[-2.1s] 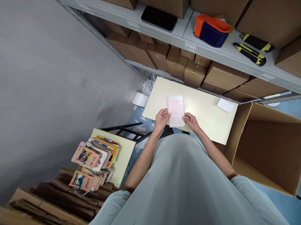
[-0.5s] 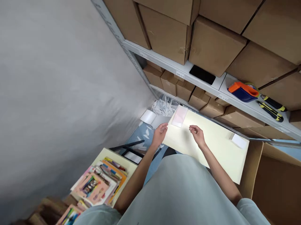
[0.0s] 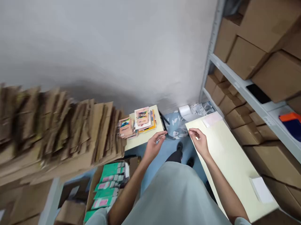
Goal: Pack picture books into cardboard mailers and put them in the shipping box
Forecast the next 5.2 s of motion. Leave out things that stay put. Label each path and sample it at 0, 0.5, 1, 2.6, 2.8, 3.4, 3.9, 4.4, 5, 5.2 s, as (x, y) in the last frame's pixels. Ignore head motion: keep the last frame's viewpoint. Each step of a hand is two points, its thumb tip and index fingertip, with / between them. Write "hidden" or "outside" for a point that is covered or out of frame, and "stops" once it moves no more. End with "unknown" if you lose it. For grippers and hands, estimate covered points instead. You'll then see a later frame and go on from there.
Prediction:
cardboard mailer with blue-marked label: hidden hidden hidden outside outside hidden (55, 126) (202, 158) (230, 154) (227, 155)
left hand: (165, 136)/(167, 133) (35, 187)/(52, 174) outside outside outside outside (9, 168)/(40, 166) (179, 142)/(175, 143) (219, 134)/(218, 133) (219, 135)/(218, 135)
right hand: (190, 132)/(189, 131) (100, 156)/(107, 151) outside outside outside outside (86, 145)/(102, 144) (237, 179)/(245, 175) (246, 181)/(242, 181) (241, 179)/(236, 179)

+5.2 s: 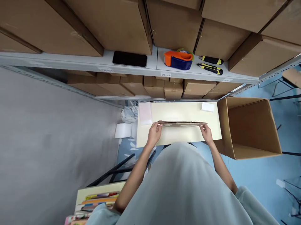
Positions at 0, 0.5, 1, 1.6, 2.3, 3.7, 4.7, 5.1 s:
cardboard mailer with blue-marked label: (182, 124) (177, 127) (188, 122) (189, 120) (188, 118) (188, 118) (187, 120) (186, 123)
left hand: (162, 123)/(162, 122) (166, 127)/(162, 121) (171, 128)/(172, 123) (182, 130)/(179, 123) (175, 120)/(176, 116) (175, 117)/(175, 115) (175, 118)/(176, 116) (174, 124)/(175, 122)
right hand: (199, 125)/(199, 125) (195, 128)/(194, 127) (202, 123)/(201, 125) (194, 129)/(194, 124) (198, 120)/(197, 118) (198, 118)/(197, 117) (198, 119)/(195, 119) (197, 124)/(195, 123)

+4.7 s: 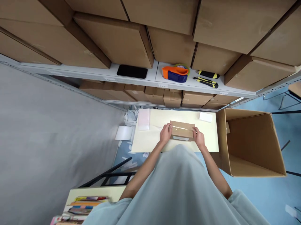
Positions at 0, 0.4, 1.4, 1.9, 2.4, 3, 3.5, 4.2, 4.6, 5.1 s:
orange and blue tape dispenser: (175, 74) (175, 74) (175, 74) (177, 79) (184, 133) (181, 143) (181, 146) (186, 139) (185, 135) (185, 135)
left hand: (171, 127)/(172, 125) (170, 132)/(171, 130) (170, 79)/(173, 77) (168, 95)/(171, 92) (171, 131)/(172, 127) (173, 136)/(173, 137) (170, 140)/(171, 141) (159, 135)/(159, 136) (163, 133)/(163, 134) (168, 133)/(168, 134)
right hand: (194, 130)/(192, 129) (192, 134)/(191, 133) (175, 79)/(178, 72) (174, 86)/(181, 81) (181, 139)/(184, 137) (180, 151)/(183, 146) (181, 154)/(185, 150) (183, 146)/(192, 144) (181, 141)/(190, 139) (181, 140)/(189, 139)

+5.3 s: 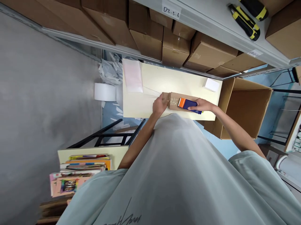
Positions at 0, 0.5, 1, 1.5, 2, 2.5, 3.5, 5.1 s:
cardboard mailer with blue-marked label: (179, 101) (181, 103) (184, 103) (187, 102) (186, 102) (191, 103) (187, 106) (188, 103)
orange and blue tape dispenser: (190, 105) (190, 106) (201, 107) (216, 107) (207, 107) (210, 107) outside outside
left hand: (167, 101)/(166, 96) (181, 113)/(176, 91) (180, 110)/(177, 92) (184, 110)/(175, 91) (184, 110)/(174, 91) (191, 113)/(185, 91) (190, 20)/outside (180, 96)/(174, 95)
right hand: (186, 110)/(194, 110) (186, 111)/(192, 110) (197, 114)/(202, 112) (213, 112)/(215, 112) (204, 111)/(206, 109) (207, 110)/(207, 109) (199, 6)/outside (198, 99)/(196, 96)

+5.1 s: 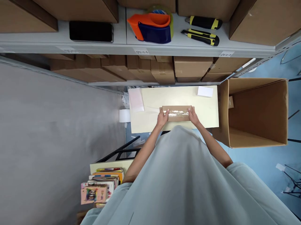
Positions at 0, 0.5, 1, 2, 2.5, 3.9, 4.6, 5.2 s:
cardboard mailer with blue-marked label: (177, 113) (179, 113) (182, 106) (177, 109) (178, 110) (179, 110) (183, 108) (183, 108)
left hand: (169, 108)/(167, 108) (164, 110)/(162, 107) (169, 113)/(167, 106) (159, 106)/(162, 108) (159, 112)/(158, 110) (166, 121)/(169, 122) (130, 104)/(130, 103) (133, 104)/(132, 102)
right hand: (189, 107)/(190, 105) (197, 111)/(195, 106) (198, 112)/(199, 107) (197, 107)/(193, 109) (196, 109)/(197, 107) (193, 99)/(191, 99) (140, 103)/(140, 102) (132, 103)/(134, 103)

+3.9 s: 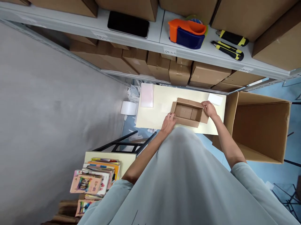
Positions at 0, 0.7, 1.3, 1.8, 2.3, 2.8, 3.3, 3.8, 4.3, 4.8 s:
pink book in white foam sleeve: (147, 95) (147, 95) (143, 93) (153, 87) (186, 104) (192, 105) (189, 105) (189, 106) (183, 113) (187, 112)
left hand: (174, 121)/(177, 123) (142, 99)/(142, 97) (144, 98)/(143, 97) (152, 94)/(150, 96) (183, 107)/(180, 107) (191, 110)/(186, 110) (192, 112)/(187, 112) (172, 112)/(170, 105) (172, 114)/(173, 105) (173, 115)/(172, 105)
right hand: (204, 104)/(201, 104) (153, 99)/(152, 98) (144, 98)/(146, 98) (151, 101)/(152, 100) (193, 109)/(193, 107) (202, 110)/(198, 107) (192, 113)/(196, 101) (195, 113)/(195, 103) (191, 114)/(188, 111) (206, 116)/(209, 113)

